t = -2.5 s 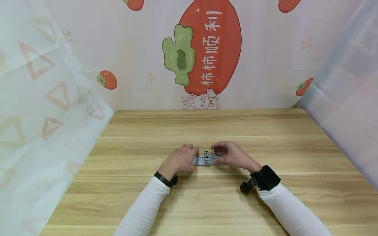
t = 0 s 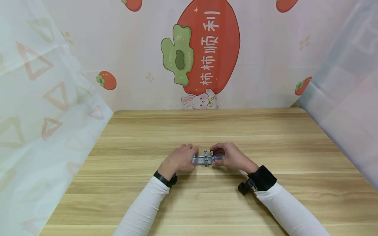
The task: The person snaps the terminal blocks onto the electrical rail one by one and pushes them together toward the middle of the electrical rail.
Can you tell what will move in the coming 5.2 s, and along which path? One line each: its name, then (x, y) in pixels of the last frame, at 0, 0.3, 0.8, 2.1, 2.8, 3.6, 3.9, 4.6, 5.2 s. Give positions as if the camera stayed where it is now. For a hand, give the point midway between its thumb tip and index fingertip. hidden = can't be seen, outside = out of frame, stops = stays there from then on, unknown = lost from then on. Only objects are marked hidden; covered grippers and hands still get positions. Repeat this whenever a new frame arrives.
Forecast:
left hand: (192, 162) (193, 162) (193, 162) (192, 161) (192, 162) (193, 162) (193, 162) (193, 162) (201, 160)

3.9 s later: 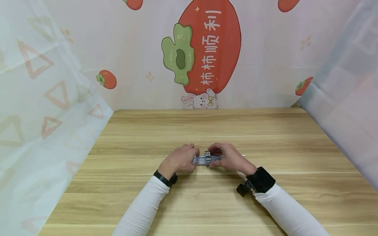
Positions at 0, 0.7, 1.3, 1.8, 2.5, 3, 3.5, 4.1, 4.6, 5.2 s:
left hand: (193, 162) (193, 162) (201, 160) (202, 161) (202, 161) (202, 161) (202, 161) (202, 161) (201, 160) (183, 153)
right hand: (206, 159) (206, 159) (208, 159) (208, 160) (208, 160) (208, 161) (208, 161) (208, 161) (208, 161) (220, 153)

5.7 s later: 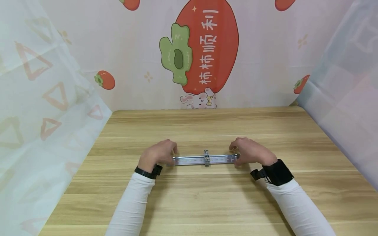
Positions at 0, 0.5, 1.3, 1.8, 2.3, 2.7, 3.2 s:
silver metal electrical rail: (206, 160) (206, 160) (206, 157) (208, 154) (208, 151) (208, 151) hidden
gray terminal block: (208, 158) (208, 158) (209, 156) (209, 153) (210, 150) (210, 149) hidden
right hand: (230, 158) (235, 160) (236, 159) (236, 156) (235, 152) (235, 151) unknown

